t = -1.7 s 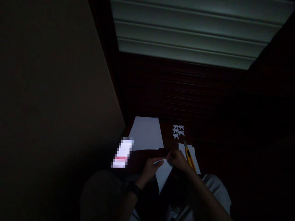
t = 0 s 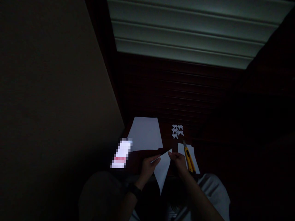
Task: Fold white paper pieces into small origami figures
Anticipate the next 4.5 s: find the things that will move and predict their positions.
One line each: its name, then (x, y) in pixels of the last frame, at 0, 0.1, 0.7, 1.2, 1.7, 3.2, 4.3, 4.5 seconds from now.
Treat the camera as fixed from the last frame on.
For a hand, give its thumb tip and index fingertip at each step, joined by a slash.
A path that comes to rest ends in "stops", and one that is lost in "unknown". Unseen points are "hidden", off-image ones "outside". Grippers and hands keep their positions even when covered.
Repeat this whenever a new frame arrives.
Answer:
right hand: (171, 154)/(170, 156) (170, 155)/(170, 158) (171, 152)/(171, 155) (171, 152)/(171, 155) (166, 158)/(166, 163) (167, 161)/(164, 165) (167, 153)/(167, 156) (168, 151)/(167, 155)

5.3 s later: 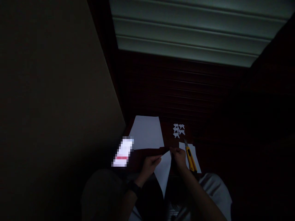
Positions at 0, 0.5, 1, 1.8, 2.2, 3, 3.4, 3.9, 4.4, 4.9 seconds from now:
white paper folded into a triangle: (163, 169) (163, 168) (164, 168) (163, 166) (163, 165) (162, 163) stops
left hand: (161, 159)/(163, 156) (160, 159)/(162, 154) (161, 158)/(163, 155) (159, 157)/(161, 152) (159, 157)/(161, 153) (158, 156)/(159, 151) stops
right hand: (172, 148)/(172, 153) (169, 153)/(169, 157) (169, 152)/(170, 156) (169, 155)/(169, 161) (168, 157)/(169, 164) (167, 159)/(167, 165) (169, 158)/(168, 163) (169, 158)/(169, 163) (168, 159)/(169, 166) (168, 160)/(169, 166)

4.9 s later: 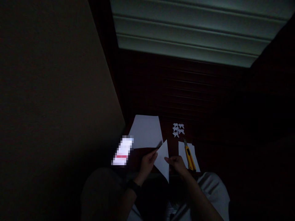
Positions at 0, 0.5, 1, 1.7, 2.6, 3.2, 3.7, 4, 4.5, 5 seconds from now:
white paper folded into a triangle: (162, 161) (162, 160) (162, 160) (161, 158) (161, 157) (160, 155) stops
left hand: (157, 155)/(159, 149) (159, 156)/(159, 150) (158, 156)/(159, 150) (157, 155)/(157, 149) (157, 155)/(157, 148) (156, 153)/(155, 148) stops

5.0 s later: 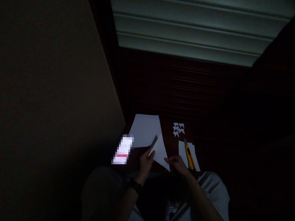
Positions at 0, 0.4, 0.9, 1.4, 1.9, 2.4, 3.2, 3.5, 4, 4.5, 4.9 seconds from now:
white paper folded into a triangle: (160, 153) (160, 152) (159, 151) (158, 150) (157, 149) (158, 150) (157, 148) (156, 147) (156, 147) (154, 147) (161, 151)
left hand: (155, 153)/(153, 146) (155, 152)/(154, 146) (155, 152)/(152, 145) (155, 152)/(150, 145) (154, 151)/(149, 145) (156, 152)/(153, 146) (166, 153)/(167, 151) (166, 153)/(166, 150) (165, 154)/(166, 150) (162, 152)/(162, 149) (168, 160)/(167, 155)
right hand: (167, 159)/(169, 166) (167, 160)/(168, 166) (165, 160)/(166, 164) (165, 159)/(167, 162) (166, 158)/(167, 162) (166, 157)/(167, 163) (167, 159)/(165, 163) (168, 159)/(166, 164) (168, 159)/(166, 166) (169, 161)/(167, 166) (173, 153)/(170, 154)

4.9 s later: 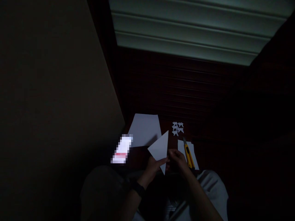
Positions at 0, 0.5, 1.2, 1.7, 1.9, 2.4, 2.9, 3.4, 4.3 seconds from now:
white paper folded into a triangle: (160, 150) (161, 158) (159, 163) (164, 164) (166, 168) (164, 173) (164, 172) (164, 171) (169, 172)
left hand: (167, 159)/(166, 154) (166, 171)/(167, 164) (160, 160)/(159, 153) (160, 157)/(160, 156) (161, 158)/(162, 158) (158, 148)/(160, 148) (157, 149)/(161, 149) (161, 154)/(161, 156) (163, 157)/(165, 158)
right hand: (172, 152)/(169, 153) (174, 150)/(174, 152) (177, 148)/(177, 152) (173, 148)/(171, 149) (170, 150)/(170, 153) (165, 158)/(167, 162) (166, 160)/(167, 163) (165, 157)/(165, 162) (167, 159)/(165, 161)

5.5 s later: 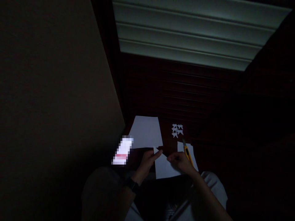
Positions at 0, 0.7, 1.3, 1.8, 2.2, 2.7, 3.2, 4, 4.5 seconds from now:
white paper folded into a triangle: (164, 167) (162, 166) (162, 164) (161, 163) (161, 162) (160, 161) (159, 159) (155, 156) (157, 158)
left hand: (161, 153)/(163, 154) (160, 154)/(161, 156) (162, 159)/(161, 155) (162, 158)/(162, 154) (162, 159)/(161, 155) (161, 157)/(159, 154) (160, 155)/(159, 152) (156, 153)/(155, 150) (156, 155)/(157, 149)
right hand: (170, 158)/(169, 160) (170, 160)/(168, 162) (170, 160)/(169, 162) (170, 161)/(169, 162) (170, 160)/(169, 162) (172, 162)/(171, 164) (173, 162)/(172, 165) (175, 164)/(174, 167) (175, 165)/(173, 153)

